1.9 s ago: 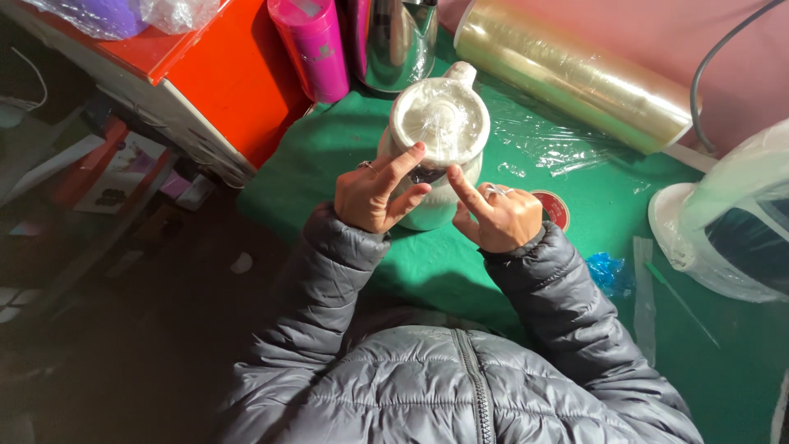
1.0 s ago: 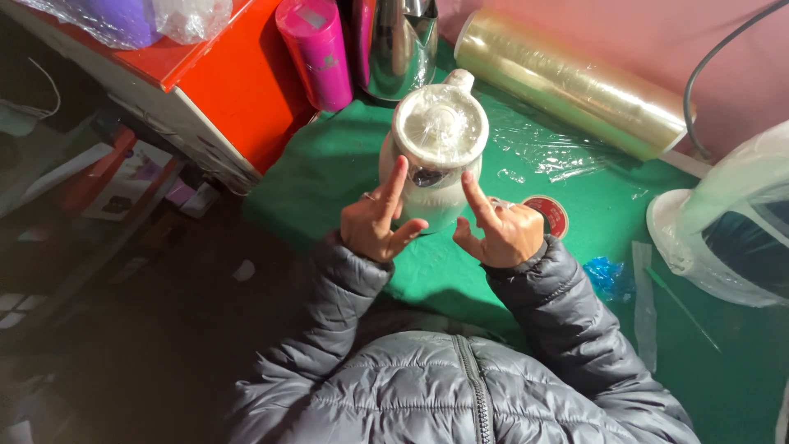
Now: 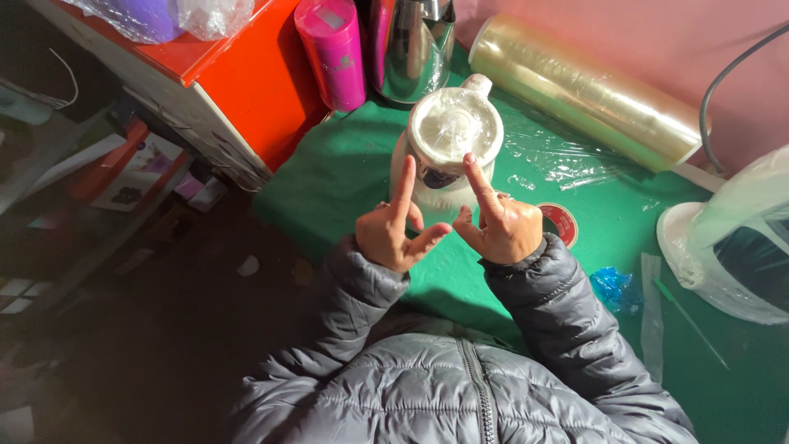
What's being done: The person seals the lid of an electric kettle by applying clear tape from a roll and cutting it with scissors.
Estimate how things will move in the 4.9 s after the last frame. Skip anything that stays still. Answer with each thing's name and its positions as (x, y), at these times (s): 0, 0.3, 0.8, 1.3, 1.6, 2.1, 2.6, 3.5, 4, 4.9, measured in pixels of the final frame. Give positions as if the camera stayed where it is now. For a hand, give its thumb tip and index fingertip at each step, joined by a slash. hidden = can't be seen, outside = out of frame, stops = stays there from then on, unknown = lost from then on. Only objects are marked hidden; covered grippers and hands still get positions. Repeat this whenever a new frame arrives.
cream electric kettle wrapped in plastic film: (446, 159) (446, 159) (446, 159) (446, 159) (446, 159) (446, 159) (446, 159) (436, 161) (413, 164) (409, 148)
left hand: (450, 231)/(405, 160) (457, 239)/(411, 170) (460, 235)/(414, 164) (460, 234)/(434, 165) (468, 242)/(457, 179) (459, 229)/(436, 172) (434, 216)/(408, 167) (400, 182)/(377, 102) (429, 167)/(385, 71) (434, 152)/(418, 65)
right hand: (468, 211)/(471, 153) (469, 212)/(473, 154) (470, 213)/(473, 155) (469, 210)/(475, 150) (468, 211)/(475, 151) (468, 210)/(474, 152) (470, 210)/(475, 151) (459, 238)/(481, 171) (444, 248)/(435, 215) (494, 99)/(464, 77)

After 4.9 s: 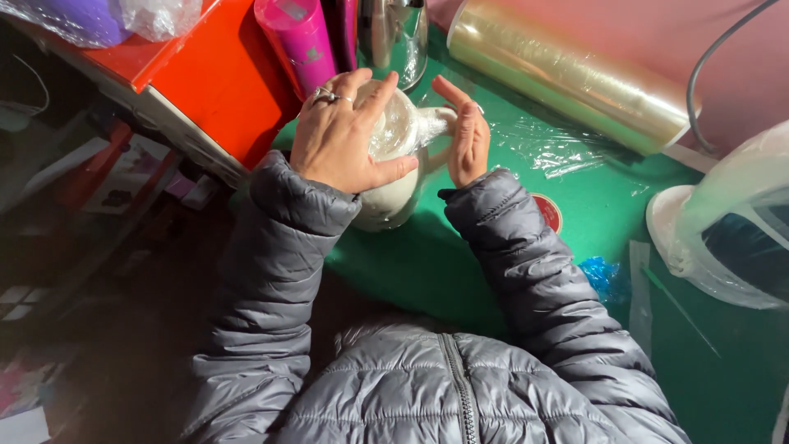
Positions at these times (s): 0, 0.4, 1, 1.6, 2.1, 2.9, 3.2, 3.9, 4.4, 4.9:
cream electric kettle wrapped in plastic film: (385, 158) (382, 163) (384, 159) (392, 207) (404, 199) (396, 213) (398, 218) (395, 221) (403, 219) (402, 222)
left hand: (408, 162)/(389, 75) (406, 169)/(389, 79) (399, 135)/(392, 53) (391, 128)/(391, 102) (398, 121)/(403, 130) (426, 290)/(400, 212) (419, 297)/(406, 251) (410, 306)/(407, 291) (408, 308)/(413, 294) (407, 314)/(414, 305)
right hand: (470, 106)/(441, 83) (481, 131)/(445, 120) (445, 192)/(455, 171) (487, 259)/(454, 236) (459, 283)/(461, 245) (431, 291)/(437, 224) (437, 293)/(437, 247) (448, 296)/(445, 291) (447, 300)/(446, 295) (445, 301)/(448, 304)

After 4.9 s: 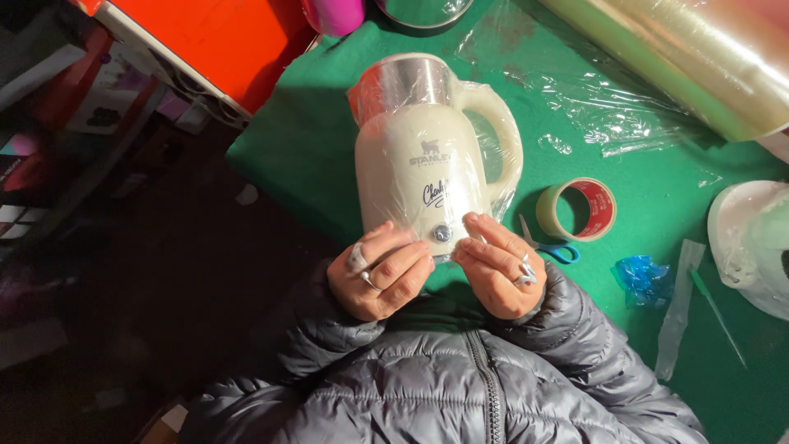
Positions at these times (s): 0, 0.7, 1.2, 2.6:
cream electric kettle wrapped in plastic film: (422, 158) (427, 175) (435, 164) (432, 162)
left hand: (423, 265)/(432, 257) (437, 273)/(429, 277) (427, 259)/(425, 249) (425, 254)/(413, 255)
right hand: (464, 249)/(469, 254) (470, 274)/(467, 266) (479, 254)/(479, 255) (476, 256)/(470, 257)

